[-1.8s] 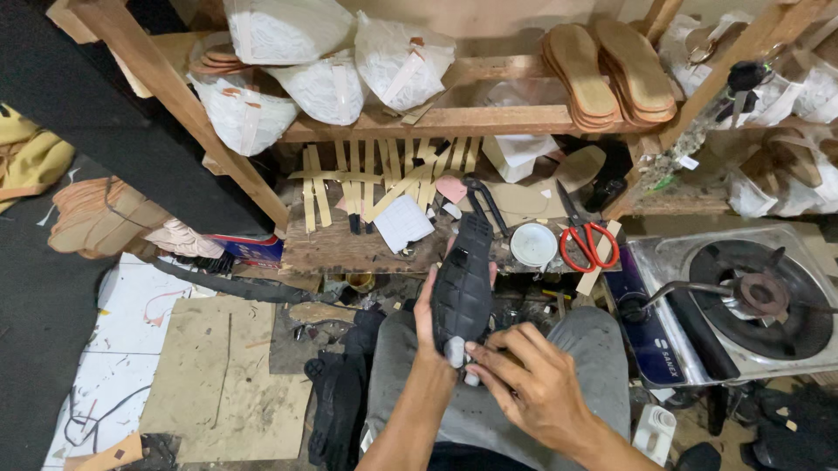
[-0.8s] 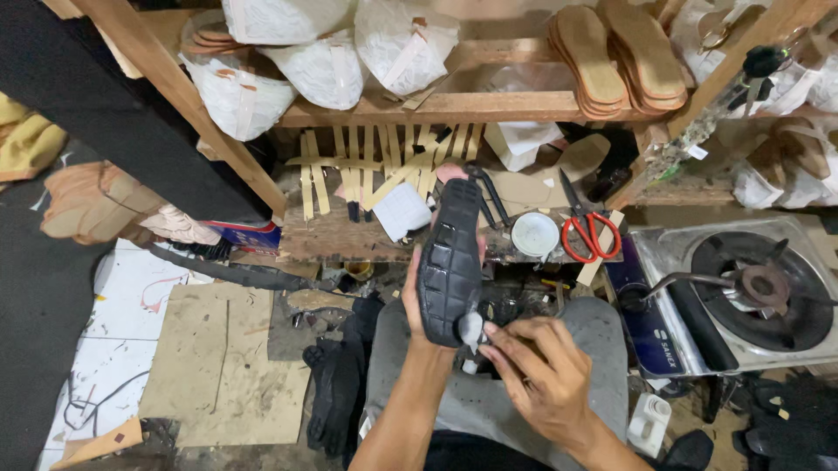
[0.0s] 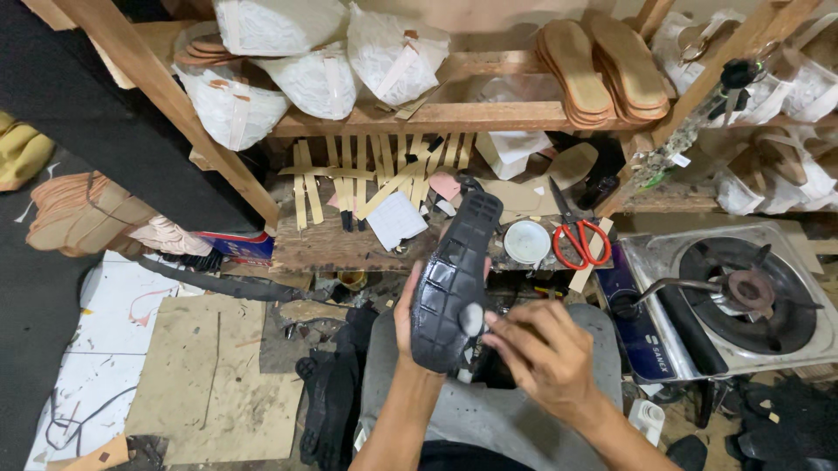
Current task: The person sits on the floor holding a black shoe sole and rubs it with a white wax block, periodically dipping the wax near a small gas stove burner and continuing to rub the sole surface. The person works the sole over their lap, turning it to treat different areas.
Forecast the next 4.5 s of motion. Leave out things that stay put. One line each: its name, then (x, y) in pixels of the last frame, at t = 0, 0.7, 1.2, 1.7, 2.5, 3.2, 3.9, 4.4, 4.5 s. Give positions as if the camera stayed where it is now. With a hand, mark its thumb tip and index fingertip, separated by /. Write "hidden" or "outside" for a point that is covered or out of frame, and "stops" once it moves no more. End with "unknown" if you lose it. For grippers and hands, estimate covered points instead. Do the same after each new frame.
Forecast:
black shoe sole: (453, 281) (445, 271) (422, 344) (444, 343) (452, 351) (447, 356) (441, 353) (432, 347) (434, 347)
white-tipped applicator with wooden handle: (477, 321) (443, 388) (542, 246) (496, 283) (462, 309) (472, 284) (504, 261) (465, 335) (478, 306)
left hand: (417, 262)/(457, 236) (410, 254)/(456, 232) (393, 308)/(425, 285) (410, 291)/(456, 259) (392, 299)/(467, 264) (385, 299)/(471, 266) (373, 300)/(458, 268) (366, 297)/(452, 264) (369, 296)/(452, 264)
right hand: (483, 342)/(487, 319) (458, 397)/(465, 377) (533, 251)/(536, 242) (510, 297)/(514, 277) (474, 326)/(475, 304) (490, 295)/(494, 273) (513, 289)/(518, 268) (480, 339)/(481, 315) (486, 327)/(491, 305)

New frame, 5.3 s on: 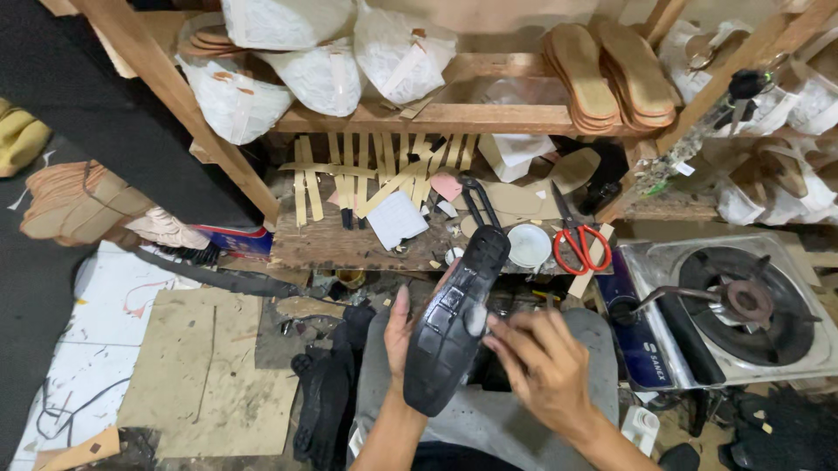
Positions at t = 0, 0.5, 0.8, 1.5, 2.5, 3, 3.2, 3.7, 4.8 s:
black shoe sole: (453, 321) (460, 307) (449, 299) (456, 307) (456, 341) (657, 465) outside hidden hidden
white-tipped applicator with wooden handle: (481, 322) (490, 301) (463, 347) (433, 369) (485, 303) (508, 414) (550, 416) (586, 315) (747, 393)
left hand: (402, 286)/(463, 263) (407, 273)/(468, 254) (398, 270)/(456, 247) (403, 277)/(465, 256) (395, 301)/(469, 295) (631, 433)/(659, 437) (645, 461)/(651, 431) (359, 428)/(347, 401) (412, 356)/(398, 358)
right hand: (489, 342)/(494, 322) (501, 321)/(506, 301) (472, 364)/(478, 345) (450, 380)/(447, 359) (499, 320)/(497, 303) (523, 442)/(533, 422) (560, 442)/(569, 417) (578, 323)/(596, 313) (717, 368)/(735, 359)

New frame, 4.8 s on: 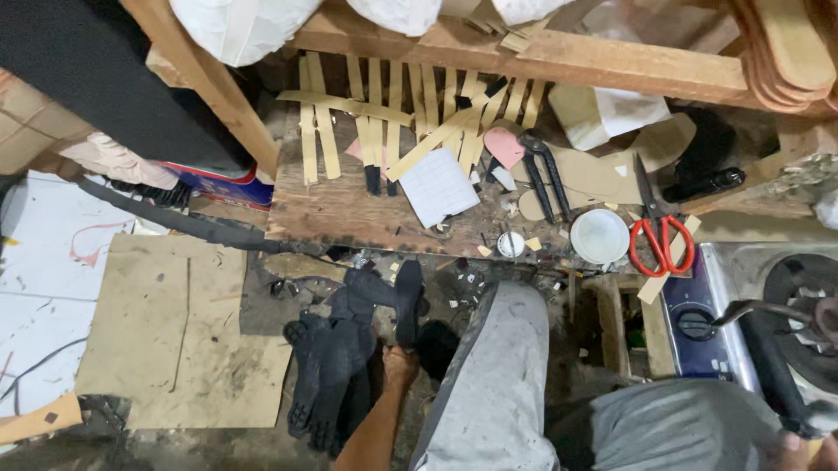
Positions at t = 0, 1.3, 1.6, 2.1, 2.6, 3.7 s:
white-tipped applicator with wooden handle: (817, 424) hidden (675, 350) (633, 345) (634, 259) (587, 293)
black shoe sole: (409, 301) (373, 310) (454, 208) (499, 170) (480, 189) (480, 189)
black shoe sole: hidden (409, 349) (469, 264) (478, 222) (415, 369) (532, 314)
left hand: (424, 333)/(408, 333) (413, 342)/(400, 307) (449, 286)/(433, 224) (483, 223)/(480, 182) (397, 364)/(433, 299) (513, 284)/(529, 241)

